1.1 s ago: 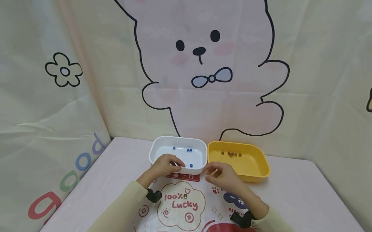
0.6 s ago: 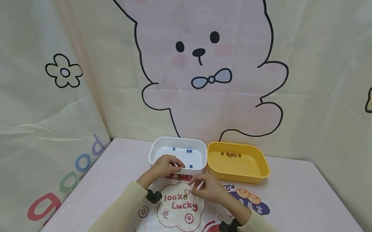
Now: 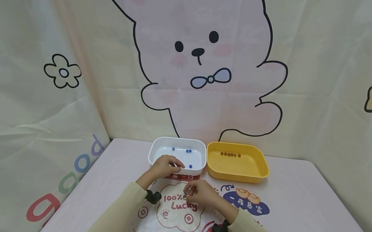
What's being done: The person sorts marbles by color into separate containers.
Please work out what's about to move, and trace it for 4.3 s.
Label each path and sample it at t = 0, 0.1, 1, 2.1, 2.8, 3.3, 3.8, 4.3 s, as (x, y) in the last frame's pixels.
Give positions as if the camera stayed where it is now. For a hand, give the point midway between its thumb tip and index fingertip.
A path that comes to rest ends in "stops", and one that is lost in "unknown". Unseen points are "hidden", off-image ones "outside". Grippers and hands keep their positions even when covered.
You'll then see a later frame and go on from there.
amber glass marble: (185, 197) (185, 197) (185, 198) (195, 183) (212, 161) (218, 157) (223, 163) hidden
right hand: (188, 199) (188, 199) (187, 201) (198, 185) (215, 164) (221, 158) (226, 163) unknown

